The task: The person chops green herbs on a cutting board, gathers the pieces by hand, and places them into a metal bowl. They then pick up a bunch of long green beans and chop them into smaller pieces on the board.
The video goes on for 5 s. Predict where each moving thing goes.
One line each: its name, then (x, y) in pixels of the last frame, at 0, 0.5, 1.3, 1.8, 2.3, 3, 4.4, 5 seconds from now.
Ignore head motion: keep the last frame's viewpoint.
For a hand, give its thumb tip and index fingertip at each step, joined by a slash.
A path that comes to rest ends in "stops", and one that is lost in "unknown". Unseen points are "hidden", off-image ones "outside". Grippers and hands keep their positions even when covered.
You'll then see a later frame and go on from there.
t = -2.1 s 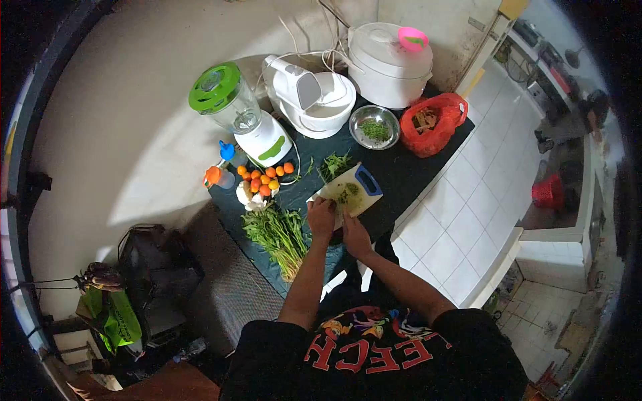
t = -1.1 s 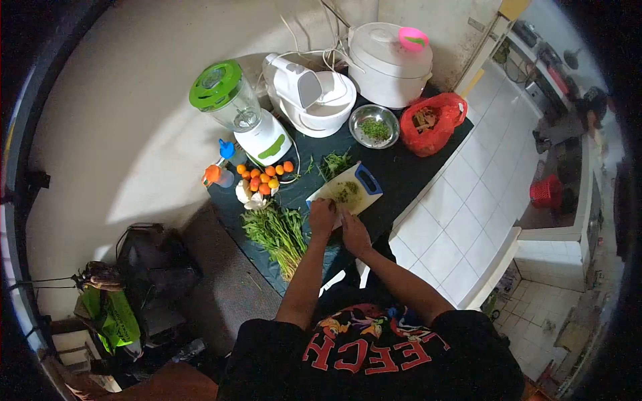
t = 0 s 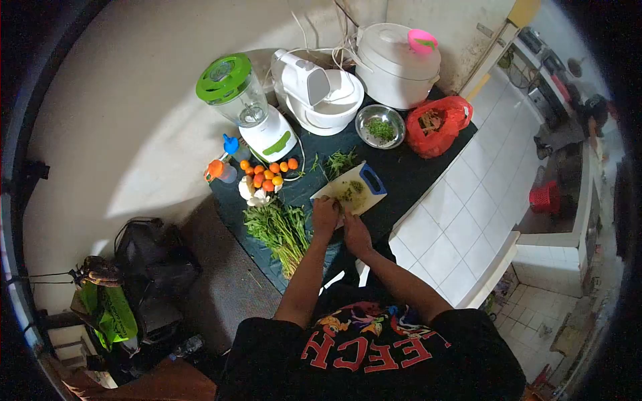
kitchen knife with purple handle: (341, 206) (340, 205) (339, 203) (338, 198) (335, 204) (357, 208) (357, 204) (348, 198)
first bundle of green herb stems: (337, 204) (336, 203) (333, 206) (334, 206) (333, 205) (325, 193) hidden hidden
second bundle of green herb stems: hidden hidden hidden hidden hidden hidden (334, 163) (351, 181)
left hand: (336, 200)/(334, 199) (336, 202)/(334, 200) (334, 204)/(333, 201) (334, 204)/(333, 201) (335, 202)/(331, 202) (324, 189)/(324, 185) (333, 164)/(328, 162) (347, 174)/(348, 174)
right hand: (346, 221)/(347, 205) (345, 218)/(346, 204) (345, 214)/(345, 201) (345, 211)/(346, 197) (344, 219)/(344, 207) (366, 225)/(364, 210) (370, 218)/(362, 205) (370, 197)/(369, 189)

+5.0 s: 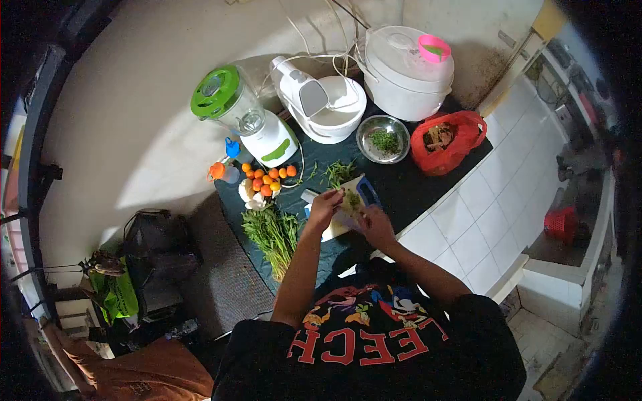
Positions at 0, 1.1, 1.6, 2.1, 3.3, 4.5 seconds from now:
second bundle of green herb stems: (344, 195) (354, 212) (347, 212) (354, 214) (354, 214) (340, 207)
left hand: (340, 189)/(342, 188) (351, 204)/(356, 205) (347, 205)/(336, 189) (340, 224)/(347, 213) (345, 225)/(347, 214) (331, 199)/(341, 192)
right hand: (359, 215)/(359, 207) (355, 210)/(354, 212) (355, 219)/(361, 214) (362, 211)/(362, 213) (363, 211)/(363, 214) (344, 208)/(345, 208)

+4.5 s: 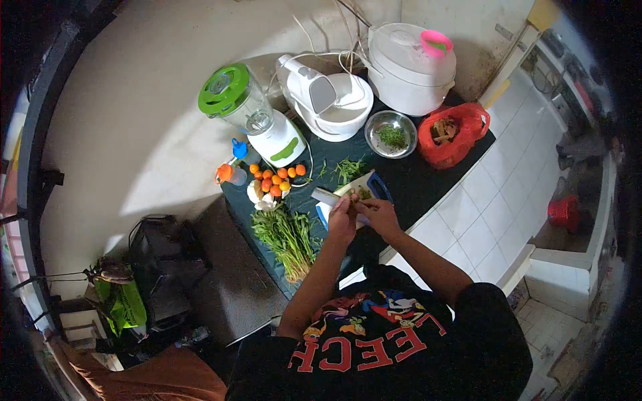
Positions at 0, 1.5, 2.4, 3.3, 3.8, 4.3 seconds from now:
kitchen knife with purple handle: (349, 210) (349, 210) (350, 208) (367, 211) (363, 214) (359, 209)
second bundle of green herb stems: (354, 203) (355, 220) (331, 224) (341, 209) (349, 207) (349, 206)
left hand: (344, 194)/(353, 188) (360, 224)/(354, 219) (335, 224)/(335, 222) (344, 209)/(341, 207) (353, 210)/(350, 208) (354, 214)/(352, 207)
right hand: (358, 203)/(359, 203) (359, 219)/(363, 218) (365, 224)/(368, 215) (376, 227)/(380, 224) (373, 241)/(373, 222) (365, 229)/(366, 212)

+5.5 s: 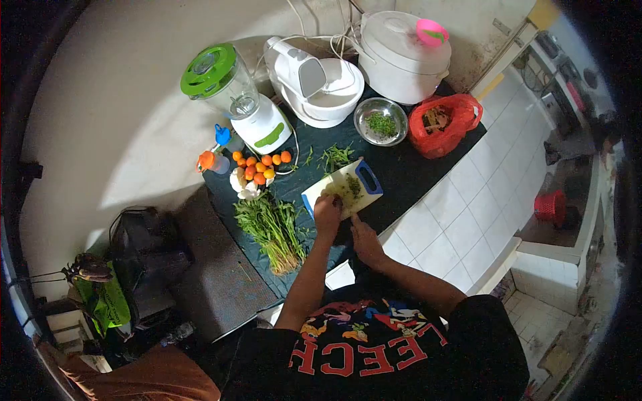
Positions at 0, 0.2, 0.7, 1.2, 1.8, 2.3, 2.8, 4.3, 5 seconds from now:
right hand: (354, 225)/(355, 211) (352, 225)/(353, 209) (354, 226)/(354, 211) (352, 224)/(353, 207) (352, 225)/(351, 211) (350, 226)/(349, 212) (348, 224)/(348, 207) (345, 216)/(346, 199) (347, 223)/(346, 206)

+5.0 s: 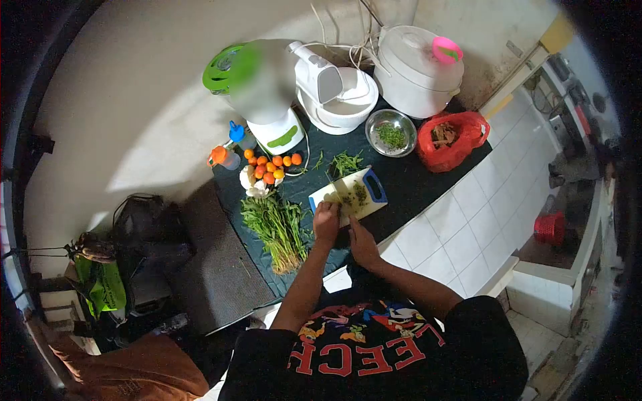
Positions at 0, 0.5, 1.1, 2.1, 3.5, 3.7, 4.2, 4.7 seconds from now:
second bundle of green herb stems: (337, 207) (337, 204) (337, 205) (324, 183) hidden hidden hidden hidden
third bundle of green herb stems: hidden hidden hidden hidden (337, 165) (339, 164) (349, 171) (349, 175)
left hand: (339, 208)/(337, 203) (336, 203)/(333, 201) (336, 207)/(335, 202) (323, 181)/(325, 177) (333, 162)/(331, 162) (337, 162)/(335, 160) (348, 174)/(348, 172) (348, 175)/(347, 171)
right hand: (351, 228)/(352, 212) (350, 228)/(351, 214) (349, 230)/(351, 217) (360, 234)/(362, 218) (342, 212)/(347, 205) (349, 185)/(351, 185) (351, 169)/(354, 167) (351, 174)/(354, 175)

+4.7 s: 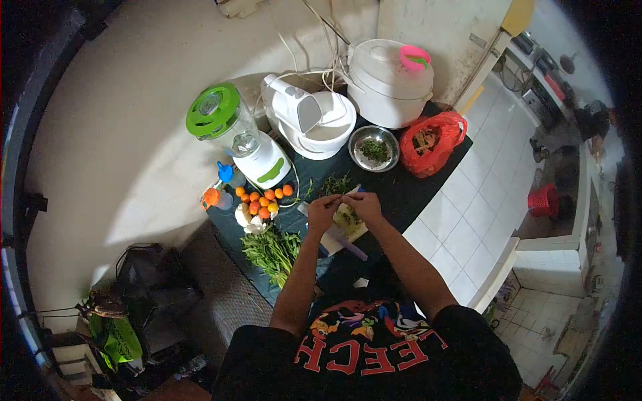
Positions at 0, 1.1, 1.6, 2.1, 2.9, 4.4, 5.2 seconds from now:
third bundle of green herb stems: (341, 197) (346, 218) (348, 238) (350, 231) (352, 227) (339, 225) (338, 226)
left hand: (340, 198)/(339, 194) (340, 220)/(348, 221) (345, 240)/(347, 239) (344, 239)/(344, 234) (350, 237)/(351, 223) (333, 217)/(337, 215) (335, 221)/(337, 220)
right hand: (343, 196)/(346, 196) (349, 221)/(343, 206) (351, 241)/(349, 235) (353, 233)/(354, 230) (354, 228)/(358, 226) (340, 227)/(342, 226) (342, 231)/(345, 225)

